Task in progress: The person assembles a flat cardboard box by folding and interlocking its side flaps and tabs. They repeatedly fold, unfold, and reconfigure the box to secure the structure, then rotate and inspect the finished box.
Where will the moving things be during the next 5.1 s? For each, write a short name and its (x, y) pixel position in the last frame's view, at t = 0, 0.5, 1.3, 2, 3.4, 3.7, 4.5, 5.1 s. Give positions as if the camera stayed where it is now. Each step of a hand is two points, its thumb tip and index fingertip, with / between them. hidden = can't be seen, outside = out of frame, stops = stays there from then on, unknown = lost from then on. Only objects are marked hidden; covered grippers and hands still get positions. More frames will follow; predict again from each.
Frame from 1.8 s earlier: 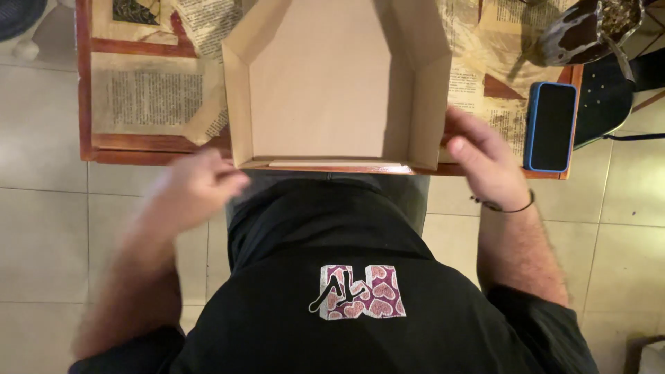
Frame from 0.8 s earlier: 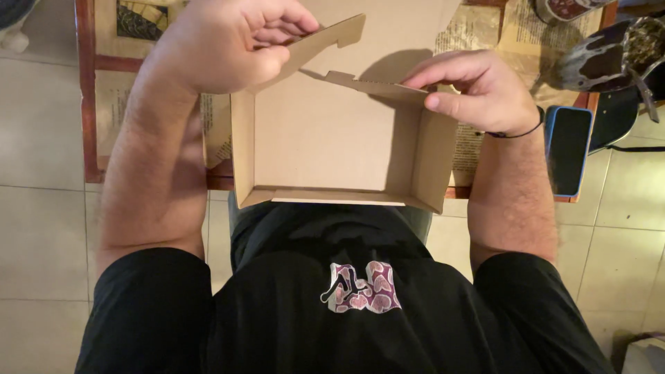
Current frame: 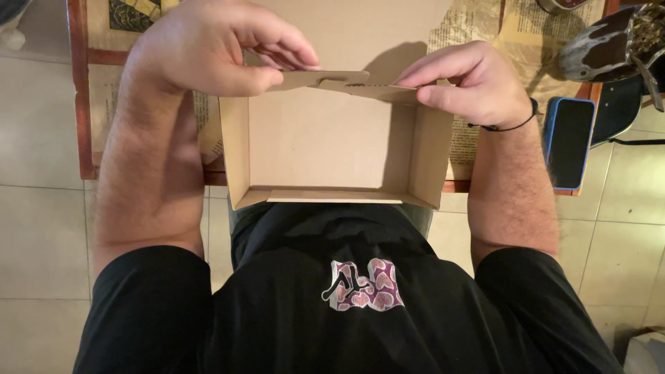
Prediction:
brown cardboard box: (335, 114) (335, 113) (339, 118) (329, 122) (327, 127) (327, 127) (328, 112) (326, 115)
left hand: (278, 72)/(316, 58) (274, 63)/(312, 61) (287, 82)/(316, 89) (286, 88)/(320, 96) (295, 95)/(309, 94) (304, 103)/(314, 106) (270, 68)/(301, 73) (284, 73)/(298, 76)
right hand: (417, 96)/(405, 82) (418, 99)/(400, 94) (391, 97)/(393, 111) (384, 97)/(379, 103) (366, 107)/(380, 111) (365, 102)/(369, 105) (381, 96)/(388, 92) (417, 92)/(411, 81)

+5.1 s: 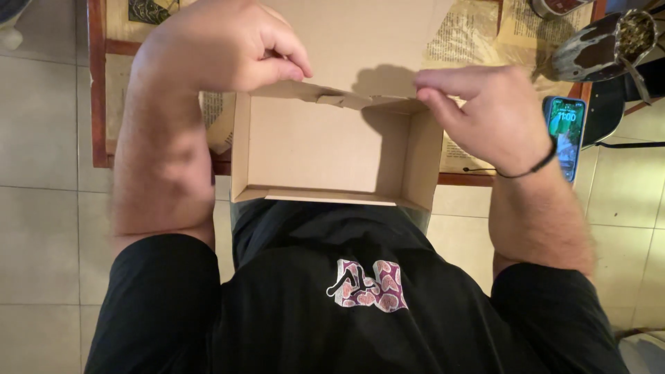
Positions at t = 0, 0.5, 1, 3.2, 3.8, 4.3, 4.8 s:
brown cardboard box: (335, 109) (340, 107) (332, 99) (335, 79) (339, 78) (338, 83) (309, 30)
left hand: (297, 67)/(309, 71) (242, 9)/(242, 19) outside unknown
right hand: (421, 88)/(416, 78) (466, 56)/(451, 61) (424, 18)/outside outside outside outside outside

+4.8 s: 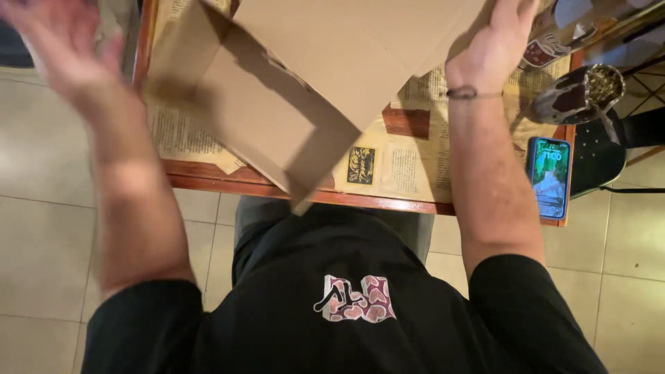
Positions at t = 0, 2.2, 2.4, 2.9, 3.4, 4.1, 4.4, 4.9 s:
brown cardboard box: (317, 78) (349, 124) (349, 124) (342, 128) (338, 133) (339, 140) (339, 146) (342, 145)
right hand: outside (412, 275)/(382, 224) (479, 160)/(455, 164) (431, 113)/(439, 117) (455, 124)/(447, 118) (401, 175)/(412, 165) (395, 174)/(407, 165) (398, 164)/(409, 165)

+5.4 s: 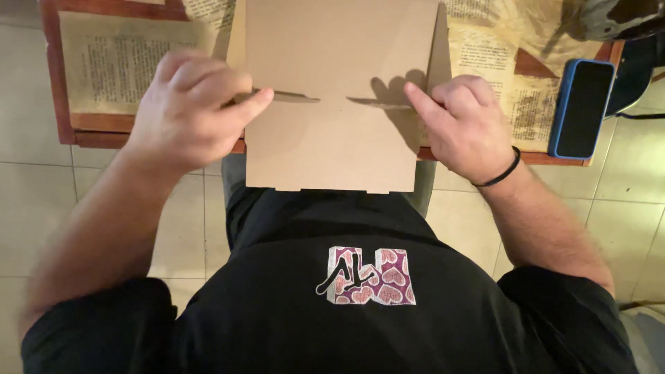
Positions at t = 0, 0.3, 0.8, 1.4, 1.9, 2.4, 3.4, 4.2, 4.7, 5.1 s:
brown cardboard box: (335, 83) (339, 84) (336, 85) (339, 59) (346, 53) (343, 49) (346, 55) (349, 57) (346, 63) (338, 70)
left hand: (250, 89)/(266, 96) (230, 107)/(263, 96) (241, 152)/(250, 128) (245, 114)/(251, 97) (244, 49)/(254, 47) (255, 95)/(271, 88) (291, 128)/(291, 66) (293, 137)/(302, 101) (326, 128)/(331, 105) (285, 202)/(288, 206)
right hand: (432, 95)/(409, 83) (440, 107)/(425, 109) (410, 181)/(407, 135) (441, 115)/(432, 106) (450, 87)/(434, 65) (430, 114)/(408, 106) (394, 131)/(396, 79) (401, 118)/(398, 70) (407, 121)/(397, 92) (397, 191)/(421, 114)

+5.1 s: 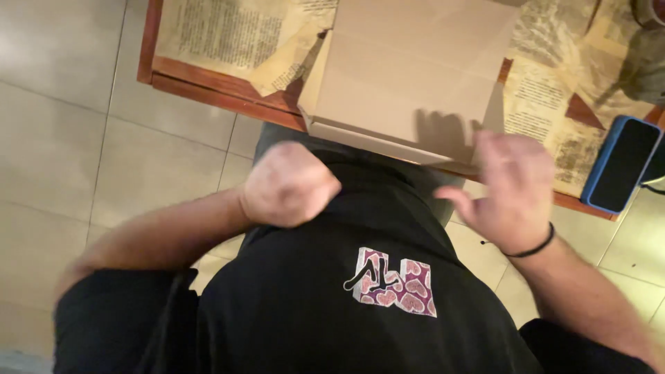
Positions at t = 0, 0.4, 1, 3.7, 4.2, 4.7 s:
brown cardboard box: (410, 73) (413, 78) (411, 90) (430, 73) (458, 62) (454, 72)
left hand: (330, 183)/(331, 188) (337, 159)/(298, 91) (313, 152)/(298, 98) (293, 108)/outside (329, 182)/outside (334, 203)/(355, 41)
right hand: (438, 198)/(478, 131) (477, 169)/(525, 129) (464, 197)/(536, 162) unknown

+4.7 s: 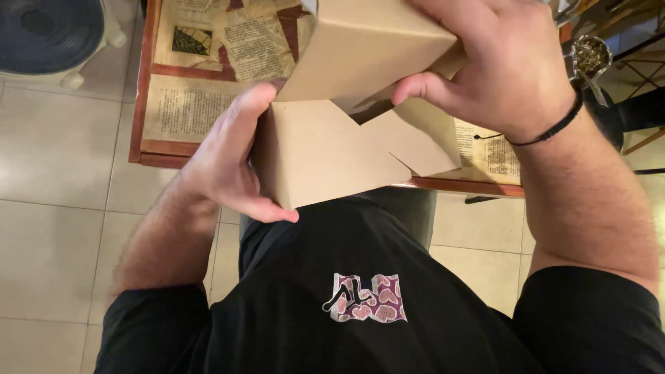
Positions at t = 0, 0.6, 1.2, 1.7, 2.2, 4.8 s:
brown cardboard box: (359, 104) (345, 86) (348, 99) (359, 81) (374, 82) (324, 74)
left hand: (291, 219)/(268, 94) (246, 190)/(189, 34) (264, 216)/(239, 81) (238, 113)/(239, 48) (271, 185)/(248, 37) (236, 32)/(225, 45)

